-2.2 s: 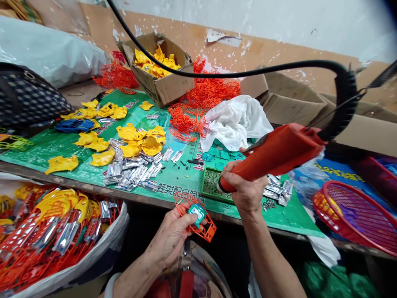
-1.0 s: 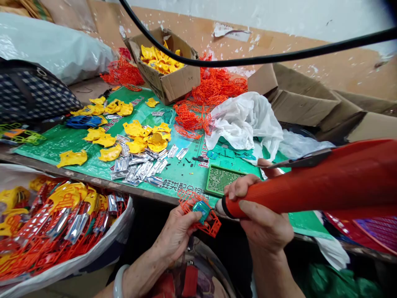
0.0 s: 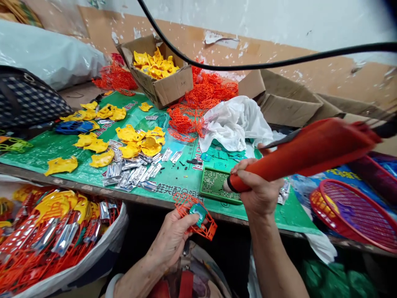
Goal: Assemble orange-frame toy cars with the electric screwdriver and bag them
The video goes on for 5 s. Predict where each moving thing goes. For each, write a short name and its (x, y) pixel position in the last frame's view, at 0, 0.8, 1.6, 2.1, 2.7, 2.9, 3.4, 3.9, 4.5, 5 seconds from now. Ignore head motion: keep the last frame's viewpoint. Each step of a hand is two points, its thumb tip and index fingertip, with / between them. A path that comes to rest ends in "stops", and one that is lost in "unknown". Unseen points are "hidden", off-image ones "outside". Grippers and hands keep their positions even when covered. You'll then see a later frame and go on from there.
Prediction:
red electric screwdriver: (301, 155) (279, 155) (316, 161) (304, 195) (303, 196) (304, 196) (306, 215) (284, 129) (312, 69) (312, 69)
orange toy car frame with teal insert: (198, 218) (198, 217) (198, 217) (197, 219) (197, 219) (197, 219) (195, 220) (200, 219) (206, 225) (201, 241)
left hand: (201, 214)/(202, 205) (202, 214)/(202, 205) (200, 212)/(201, 206) (202, 212)/(203, 206) (203, 212)/(205, 209) (203, 212)/(205, 207) (203, 212)/(204, 207) (204, 217)/(201, 206) (208, 221)/(205, 205) (198, 239)/(199, 218)
right hand: (240, 171)/(249, 166) (228, 172)/(232, 172) (244, 181)/(258, 158) (228, 212)/(248, 175) (220, 214)/(230, 196) (221, 212)/(236, 185) (219, 218)/(236, 193) (233, 144)/(242, 144) (261, 189)/(260, 191) (257, 207)/(248, 203)

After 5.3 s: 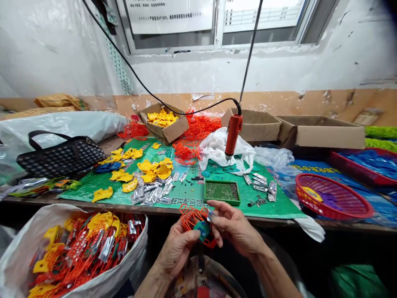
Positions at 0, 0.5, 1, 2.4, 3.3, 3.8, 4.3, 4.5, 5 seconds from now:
orange toy car frame with teal insert: (200, 228) (201, 230) (187, 218) (182, 191) (187, 185) (189, 183) (187, 186) (187, 186) (186, 189)
silver toy car side panel: (211, 215) (212, 221) (202, 209) (196, 188) (189, 195) (189, 193) (188, 198) (189, 200) hidden
left hand: (202, 231)/(202, 215) (205, 236)/(204, 220) (186, 211)/(186, 202) (182, 194)/(183, 188) (183, 204)/(178, 186) (189, 195)/(193, 187) (187, 202)/(191, 194) (186, 206)/(190, 195) (184, 205)/(191, 197)
right hand: (212, 217)/(207, 206) (210, 228)/(205, 219) (201, 214)/(197, 200) (200, 183)/(203, 186) (193, 190)/(196, 189) (195, 195)/(193, 190) (199, 199)/(193, 189) (199, 199)/(191, 195) (200, 203)/(194, 197)

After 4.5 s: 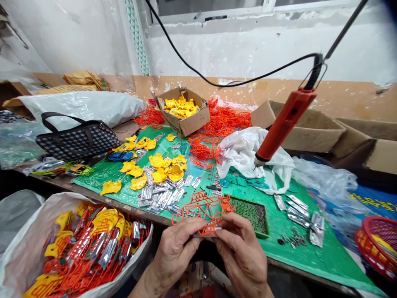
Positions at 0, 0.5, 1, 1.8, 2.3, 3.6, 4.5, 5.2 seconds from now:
red electric screwdriver: (283, 127) (283, 127) (283, 127) (283, 127) (283, 127) (283, 127) (281, 171) (278, 180)
orange toy car frame with teal insert: (204, 211) (202, 214) (204, 215) (204, 214) (209, 213) (212, 246) (213, 229) (214, 228)
silver toy car side panel: (206, 234) hidden hidden hidden hidden (213, 238) (212, 224) (213, 224)
left hand: (200, 237)/(207, 225) (198, 238)/(209, 231) (198, 239)/(210, 235) (197, 236)/(208, 228) (194, 235)/(203, 233) (214, 247)/(220, 245) (218, 229)/(222, 229) (220, 229)/(223, 229)
right hand: (219, 236)/(211, 234) (219, 237)/(214, 232) (217, 239)/(212, 236) (218, 235)/(210, 226) (220, 238)/(213, 225) (294, 170)/(319, 155) (249, 189)/(252, 184) (250, 195)/(254, 189)

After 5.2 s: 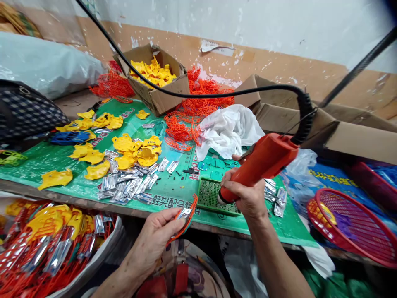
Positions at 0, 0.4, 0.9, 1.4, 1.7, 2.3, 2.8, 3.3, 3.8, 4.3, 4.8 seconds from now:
red electric screwdriver: (257, 167) (259, 168) (258, 170) (276, 170) (301, 181) (270, 191) (270, 188) (277, 210) (285, 172) (272, 175) (269, 176)
orange toy car frame with teal insert: (185, 219) (186, 219) (186, 219) (182, 224) (183, 226) (183, 223) (184, 222) (185, 221) (180, 214) (183, 211) (183, 210)
silver toy car side panel: (184, 214) (186, 214) (185, 214) (182, 216) (185, 219) (186, 218) (186, 219) (187, 216) (176, 207) (179, 204) (179, 206)
left hand: (190, 220)/(195, 218) (190, 218)/(195, 216) (190, 219)/(196, 216) (190, 222)/(196, 219) (193, 225)/(197, 226) (192, 226)/(190, 235) (192, 226)/(194, 231) (195, 223)/(198, 226) (183, 209)/(183, 212) (184, 206)/(184, 205) (182, 203)/(181, 207)
right hand: (225, 181)/(230, 174) (224, 183)/(230, 179) (224, 183)/(229, 179) (233, 181)/(240, 172) (233, 195)/(250, 157) (208, 200)/(219, 165) (206, 201)/(224, 161) (199, 211)/(209, 188) (235, 184)/(244, 173) (231, 185)/(237, 183) (228, 185)/(235, 185)

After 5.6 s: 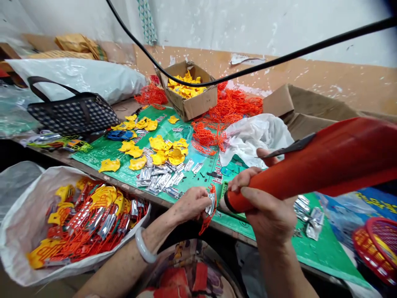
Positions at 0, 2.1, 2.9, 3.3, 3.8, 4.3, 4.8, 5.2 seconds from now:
red electric screwdriver: (313, 167) (290, 130) stops
orange toy car frame with teal insert: (208, 209) (201, 198) (196, 201) (188, 211) (182, 202) (188, 202) (191, 205) (189, 202)
silver toy car side panel: (211, 204) (199, 207) (190, 210) (181, 213) hidden hidden hidden hidden
silver toy car side panel: hidden hidden hidden (186, 168) (195, 185) (198, 188) (200, 190) (197, 195)
left hand: (211, 203)/(211, 206) (202, 211)/(203, 214) (190, 214)/(195, 210) (178, 196)/(188, 206) (176, 187)/(186, 187) (188, 194)/(194, 190) (192, 196)/(199, 193) (187, 191)/(194, 191)
right hand: (243, 187)/(252, 179) (223, 167)/(231, 151) (194, 171)/(195, 166) (188, 170)/(190, 166) (197, 189)/(202, 192) (198, 194)/(201, 197) (202, 196)/(204, 197) (200, 201)/(203, 202)

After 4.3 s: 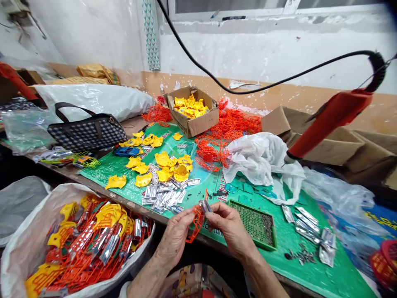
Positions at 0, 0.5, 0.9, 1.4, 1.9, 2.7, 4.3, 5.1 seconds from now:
orange toy car frame with teal insert: (196, 221) (199, 225) (197, 222) (194, 216) (190, 212) (188, 211) (170, 214) hidden
silver toy car side panel: (207, 207) (209, 209) (205, 214) (197, 218) (199, 212) (192, 215) (196, 213) (196, 213)
left hand: (196, 213)/(202, 209) (201, 215)/(207, 211) (196, 210)/(202, 210) (193, 209)/(194, 205) (187, 207)/(189, 203) (182, 207)/(182, 204) (166, 211)/(166, 202) unknown
right hand: (207, 213)/(209, 216) (211, 216)/(212, 216) (209, 220)/(211, 221) (198, 220)/(201, 222) (199, 214)/(202, 217) (193, 217)/(195, 219) (185, 182)/(188, 186) (214, 204)/(213, 190)

